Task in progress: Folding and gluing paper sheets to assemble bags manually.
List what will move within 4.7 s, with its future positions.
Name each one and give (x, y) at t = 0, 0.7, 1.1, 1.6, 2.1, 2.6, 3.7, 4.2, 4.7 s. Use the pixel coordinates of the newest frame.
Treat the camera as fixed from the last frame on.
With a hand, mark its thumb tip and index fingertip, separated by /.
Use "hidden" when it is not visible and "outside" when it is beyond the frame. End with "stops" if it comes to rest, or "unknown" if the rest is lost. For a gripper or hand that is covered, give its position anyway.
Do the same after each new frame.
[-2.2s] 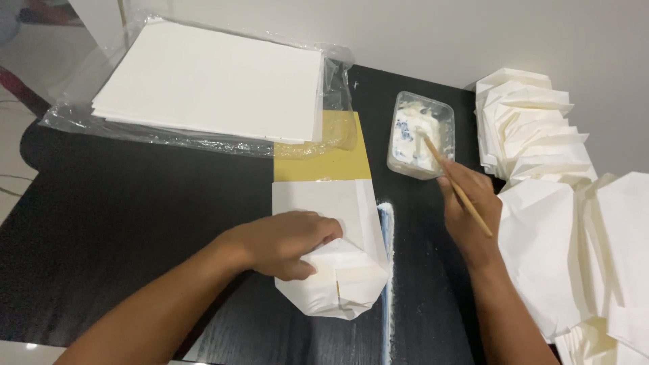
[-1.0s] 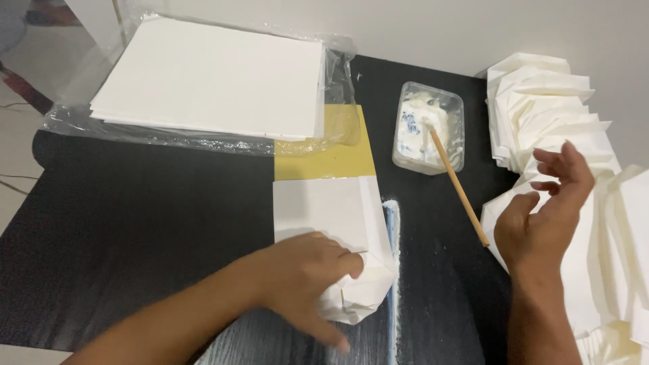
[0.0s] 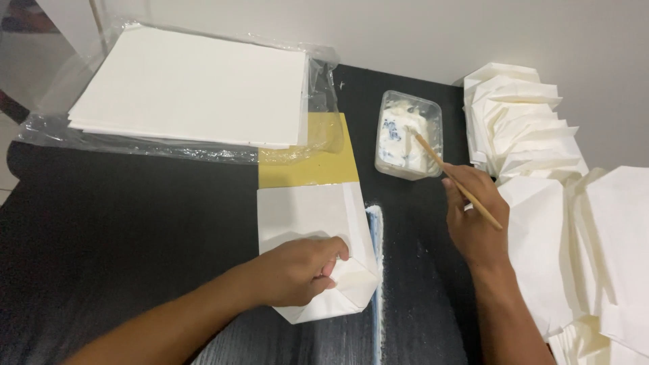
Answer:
wooden glue brush: (456, 181) (463, 177) (482, 175) (509, 177) (487, 220) (448, 252) (442, 258) (464, 249) (444, 264)
white paper bag: (316, 251) (319, 253) (319, 258) (316, 266) stops
left hand: (325, 283)/(341, 264) (325, 281)/(341, 270) (327, 302)/(333, 279) (312, 354)/(342, 277) outside/(347, 273) (305, 364)/(345, 273) stops
right hand: (447, 182)/(446, 168) (456, 177)/(460, 166) (483, 172)/(477, 165) (548, 174)/(524, 172) (516, 213)/(480, 204) (442, 262)/(409, 241) (435, 270)/(413, 275) (461, 257)/(440, 266) (452, 257)/(433, 273)

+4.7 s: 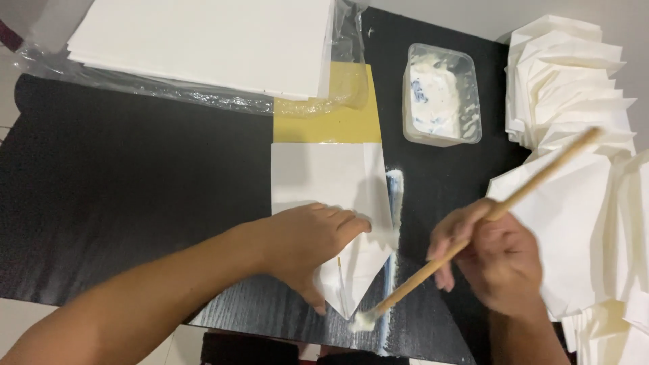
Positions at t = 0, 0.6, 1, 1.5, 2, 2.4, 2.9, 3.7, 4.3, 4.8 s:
wooden glue brush: (477, 229) (496, 223) (524, 266) (506, 257) (477, 252) (488, 262) (479, 267) (492, 251) (481, 252) (472, 253)
left hand: (312, 314)/(363, 232) (308, 310)/(362, 229) (312, 311)/(364, 228) (307, 318)/(361, 232) (307, 319)/(362, 233) (298, 319)/(362, 227) (318, 241)/(330, 222) (321, 236)/(300, 201) (317, 234)/(303, 202) (328, 225)/(303, 202)
right hand: (487, 223)/(463, 238) (472, 232)/(452, 237) (511, 271)/(482, 268) (485, 269)/(457, 279) (466, 262)/(439, 273) (483, 275)/(477, 257) (443, 284)/(431, 282) (464, 267)/(457, 271) (462, 265)/(457, 272) (452, 267)/(443, 272)

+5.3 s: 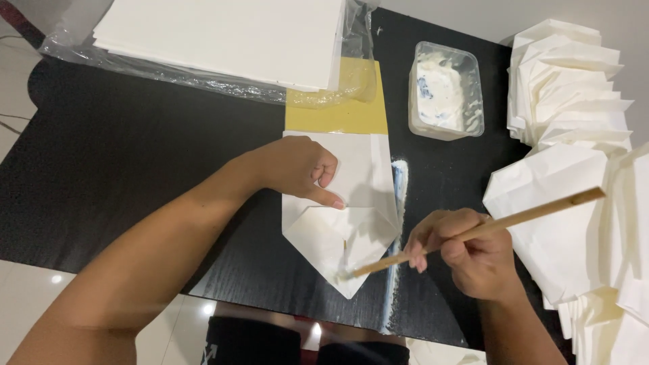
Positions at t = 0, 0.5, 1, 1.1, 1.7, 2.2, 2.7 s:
wooden glue brush: (471, 234) (480, 238) (494, 234) (492, 236) (522, 222) (524, 218) (512, 214)
left hand: (334, 207)/(316, 188) (336, 210)/(315, 189) (337, 203)/(317, 187) (338, 200)/(321, 186) stops
right hand: (457, 245)/(443, 253) (456, 250)/(449, 250) (467, 247)/(453, 251) (473, 247)/(454, 254) (500, 226)/(482, 240) (504, 227)/(483, 226) (514, 213)/(473, 225)

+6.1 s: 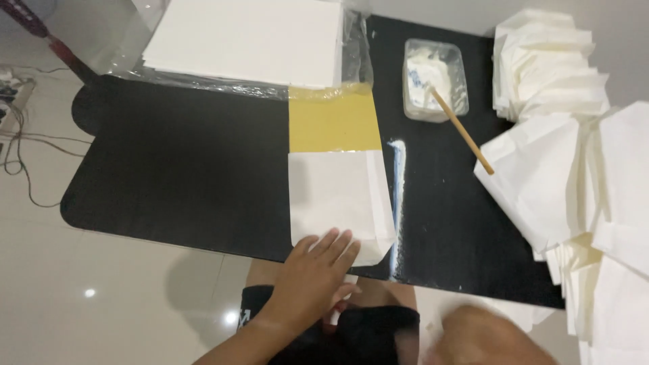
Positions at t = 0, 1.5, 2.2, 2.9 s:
white paper bag: (340, 209) (322, 242) (304, 235) (308, 232)
yellow cardboard template: (333, 120) (338, 143) (341, 126) (446, 178)
left hand: (356, 282)/(355, 240) (287, 300)/(258, 265) (269, 279)/(270, 266) (248, 240)/(252, 216)
right hand: (411, 337)/(394, 285) (320, 315)/(323, 275) (440, 210)/(413, 193) (448, 208)/(434, 200)

